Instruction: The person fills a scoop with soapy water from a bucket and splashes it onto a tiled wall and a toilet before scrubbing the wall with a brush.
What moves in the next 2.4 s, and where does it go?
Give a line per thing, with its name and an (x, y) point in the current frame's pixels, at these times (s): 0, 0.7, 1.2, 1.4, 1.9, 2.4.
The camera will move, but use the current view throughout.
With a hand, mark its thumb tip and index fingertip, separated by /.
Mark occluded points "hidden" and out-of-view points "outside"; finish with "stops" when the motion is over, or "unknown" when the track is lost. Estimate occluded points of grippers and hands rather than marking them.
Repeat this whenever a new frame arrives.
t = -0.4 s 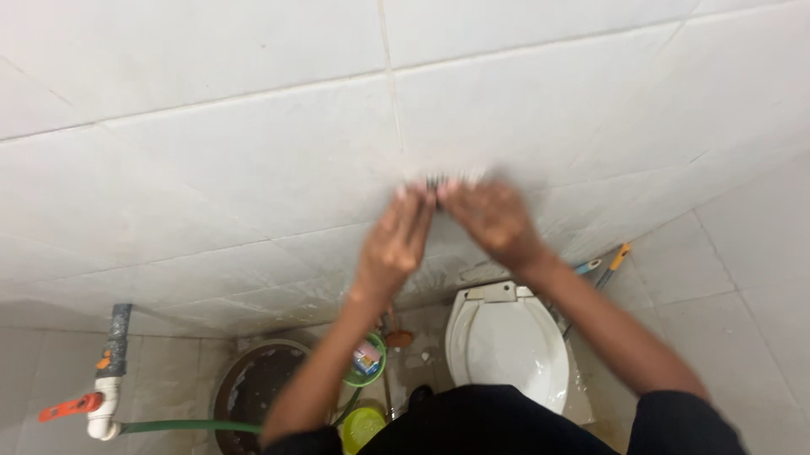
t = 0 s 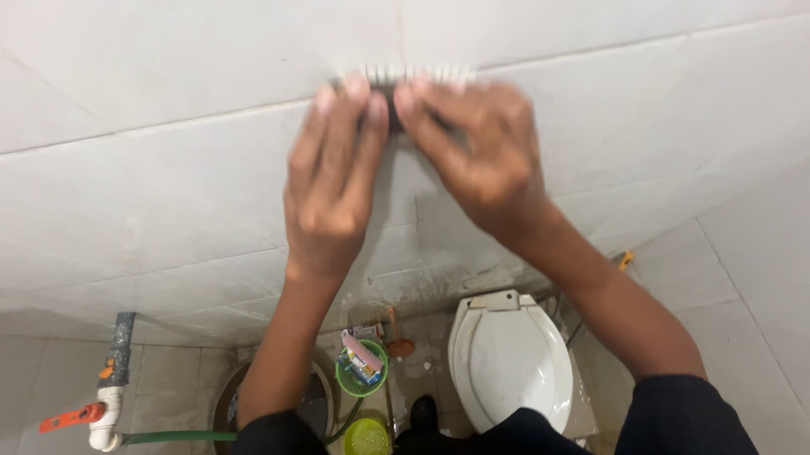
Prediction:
scrub brush with white bristles: (402, 96) (409, 192) (337, 138) (372, 222) (415, 198) (451, 124)
left hand: (365, 166)/(367, 139) (375, 202)/(394, 184) (316, 171)/(316, 153) (352, 250)/(354, 228) (384, 210)/(407, 198) (403, 167)/(425, 151)
right hand: (430, 147)/(422, 122) (408, 213)/(390, 195) (360, 172)/(336, 158) (382, 243)/(360, 230) (429, 215)/(412, 202) (471, 159)/(461, 146)

